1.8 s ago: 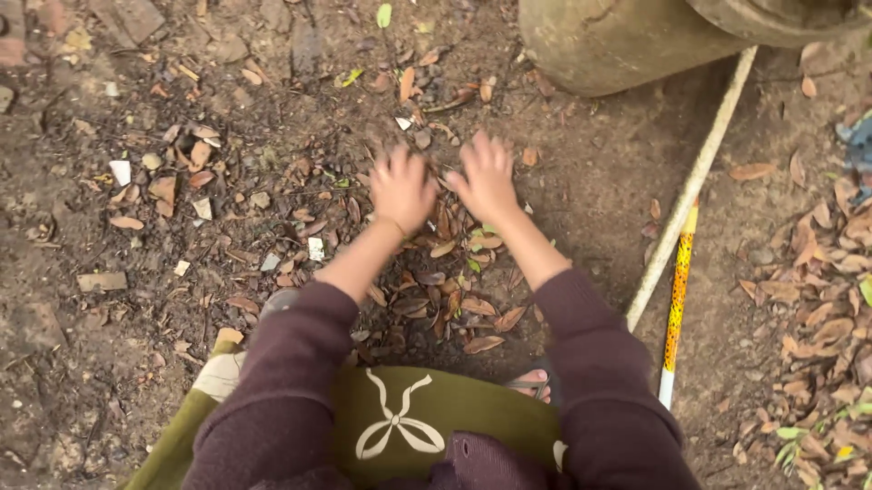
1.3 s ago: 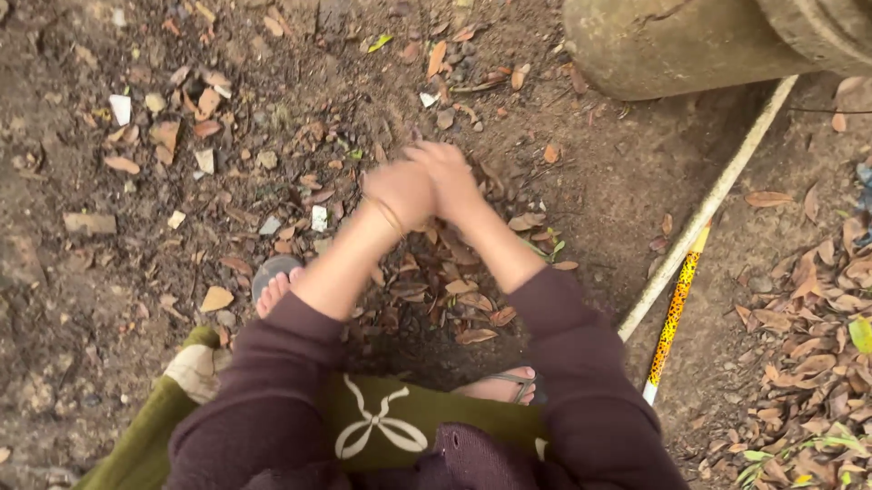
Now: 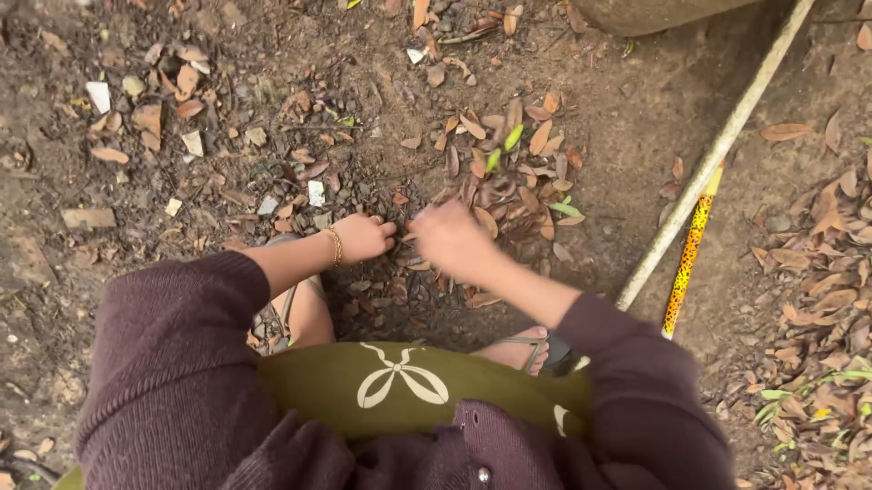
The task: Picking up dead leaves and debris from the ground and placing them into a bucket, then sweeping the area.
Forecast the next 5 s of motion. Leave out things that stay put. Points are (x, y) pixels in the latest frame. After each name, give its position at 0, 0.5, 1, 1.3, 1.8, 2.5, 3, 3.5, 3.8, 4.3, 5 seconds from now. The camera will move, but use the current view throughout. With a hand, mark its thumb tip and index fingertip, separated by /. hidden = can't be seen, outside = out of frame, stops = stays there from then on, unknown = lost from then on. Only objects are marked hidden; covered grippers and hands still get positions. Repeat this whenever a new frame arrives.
pile of dry brown and green leaves: (507, 170) (503, 174) (523, 178) (525, 162) (547, 148) (547, 148) (547, 148) (547, 148) (547, 148) (554, 147) (574, 136)
left hand: (375, 248)/(381, 243) (454, 180)/(441, 177) (410, 288)/(417, 285) (410, 293)/(410, 289) (431, 279)/(434, 274) (421, 216)/(429, 209) (369, 90)/(372, 42) (414, 138)/(413, 108) (427, 188)/(441, 160) (448, 153)/(449, 148) (484, 159)/(494, 152)
right hand: (435, 236)/(439, 236) (504, 193)/(505, 191) (480, 303)/(464, 296) (538, 223)/(532, 220) (482, 246)/(472, 230) (512, 133)/(508, 115) (429, 297)/(416, 289) (433, 248)/(432, 239) (395, 308)/(383, 297) (464, 201)/(473, 184) (547, 181)/(555, 170)

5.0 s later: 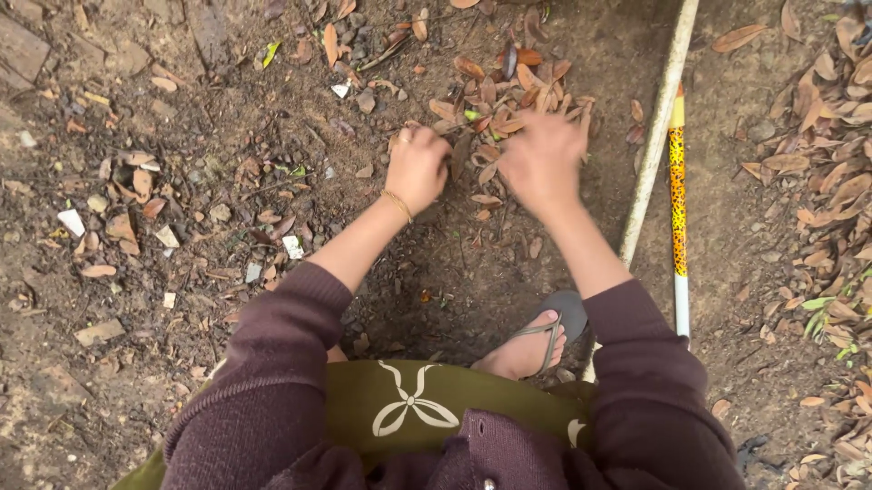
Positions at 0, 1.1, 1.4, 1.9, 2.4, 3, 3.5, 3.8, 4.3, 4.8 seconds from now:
pile of dry brown and green leaves: (515, 116) (531, 110) (531, 110) (531, 110) (531, 110) (531, 110) (531, 110) (531, 110) (529, 117) (538, 110)
left hand: (438, 164)/(445, 154) (479, 158)/(490, 142) (491, 142)/(496, 131) (462, 113)/(467, 96) (466, 131)/(463, 130) (464, 140)/(457, 139) (450, 146)/(455, 152) (154, 62)/(145, 71) (416, 176)/(407, 168) (433, 196)/(433, 186)
right hand: (504, 168)/(508, 154) (544, 181)/(544, 173) (526, 185)/(531, 178) (561, 164)/(561, 158) (556, 160)/(562, 152) (519, 188)/(525, 181) (468, 167)/(467, 157) (440, 135)/(430, 126) (477, 116)/(471, 110) (506, 133)/(503, 125)

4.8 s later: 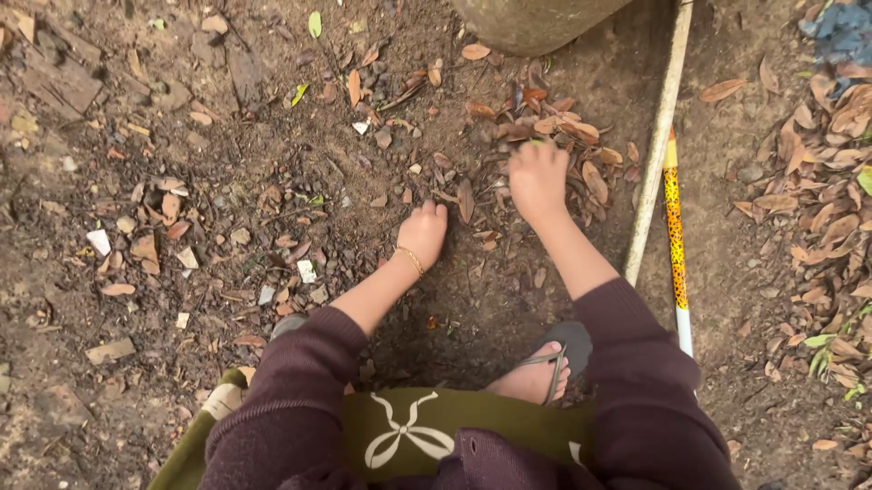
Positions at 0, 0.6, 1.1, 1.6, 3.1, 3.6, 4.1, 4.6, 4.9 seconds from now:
pile of dry brown and green leaves: (538, 150) (541, 150) (533, 126) (518, 135) outside hidden hidden hidden hidden
left hand: (440, 227)/(440, 218) (450, 205)/(446, 201) (536, 137)/(509, 136) (526, 155)/(518, 156) (465, 105)/(466, 108) (414, 99)/(411, 100) (468, 103)/(447, 67) (518, 122)/(520, 102) (492, 114)/(491, 98)
right hand: (509, 170)/(507, 162) (549, 170)/(547, 173) (524, 159)/(565, 113) (527, 163)/(532, 130) outside outside (490, 90)/(484, 65) (529, 84)/(555, 57) (570, 112)/(574, 114)

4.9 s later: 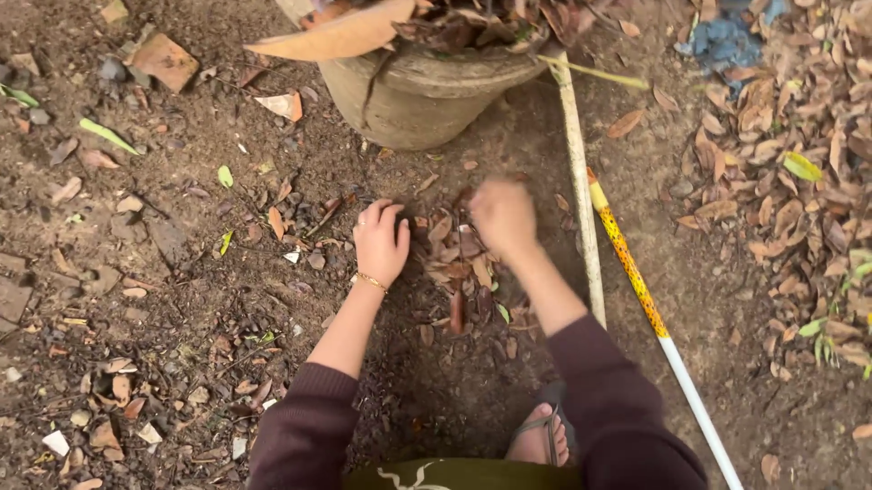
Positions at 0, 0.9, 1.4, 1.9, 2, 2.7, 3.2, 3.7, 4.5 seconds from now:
small heap of dry brown leaves: (456, 259) (464, 269) (465, 269) (465, 267) (462, 262) (472, 256) (458, 255) (471, 242) (461, 241)
left hand: (404, 222)/(399, 208) (422, 247)/(417, 234) (428, 253)/(421, 240) (425, 253)/(419, 241) (427, 256)/(421, 243) (459, 278)/(455, 237) (438, 357)/(449, 319) (448, 291)/(444, 248) (440, 298)/(415, 264)
right hand: (477, 202)/(483, 200) (519, 225)/(543, 213) (499, 224)/(508, 209) (500, 223)/(512, 205) (482, 247)/(487, 227) (490, 378)/(479, 323) (505, 372)/(487, 334) (475, 350)/(463, 308) (467, 323)/(494, 295)

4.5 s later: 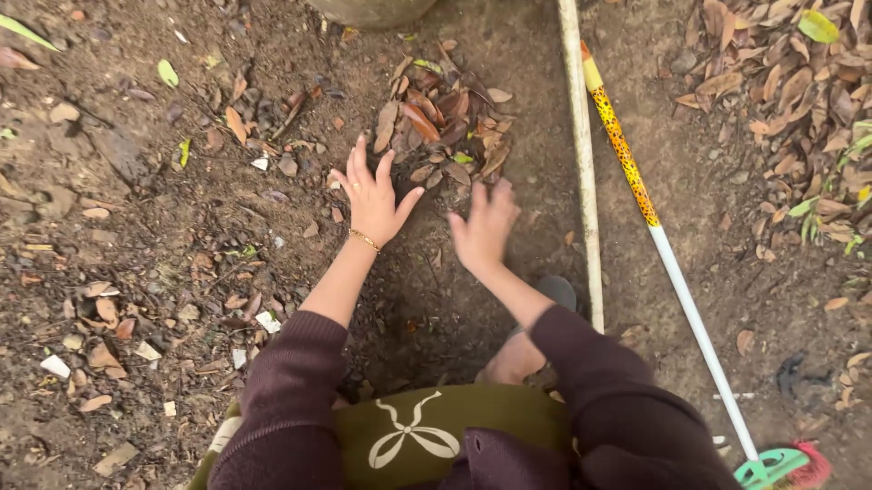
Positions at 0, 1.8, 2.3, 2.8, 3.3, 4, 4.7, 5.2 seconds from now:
handful of dark leaf scraps: hidden (353, 175) (353, 175) (353, 175) (353, 175) (371, 178) (420, 179) (430, 193)
left hand: (420, 190)/(390, 153) (348, 124)/(363, 125) (318, 138)/(330, 137) (302, 152)/(309, 156) (353, 155)/(354, 153) (362, 186)/(371, 162) (369, 178)/(376, 162) (409, 246)/(419, 196)

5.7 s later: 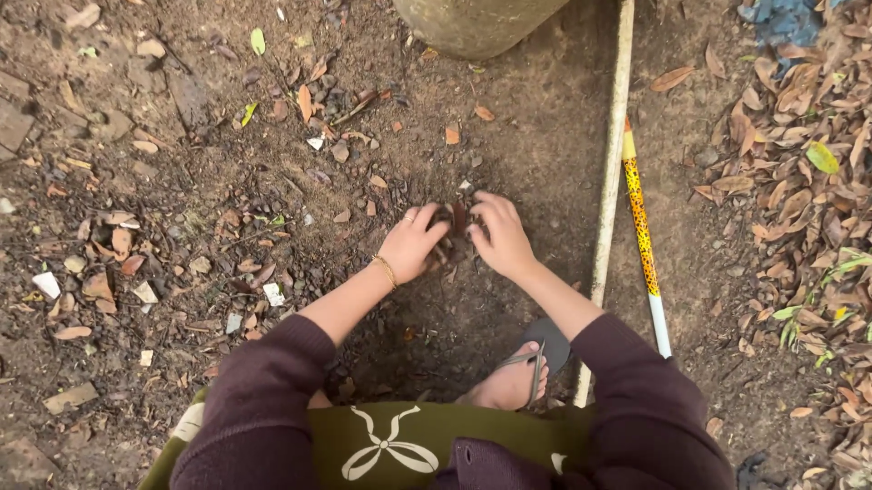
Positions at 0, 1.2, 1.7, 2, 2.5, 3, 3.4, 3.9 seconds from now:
handful of dark leaf scraps: (456, 229) (515, 152) hidden hidden hidden hidden hidden hidden
orange dry leaf: (305, 102) (305, 102) (309, 72) (316, 67) hidden hidden hidden hidden
left hand: (432, 252)/(445, 225) (312, 136)/(297, 128) (311, 106)/(318, 76) (306, 99)/(311, 68) (323, 97)/(331, 86) (291, 124)/(295, 110) (310, 150)/(312, 146) (272, 116)/(269, 107)
right hand: (466, 233)/(473, 207) (505, 160)/(504, 148) unknown

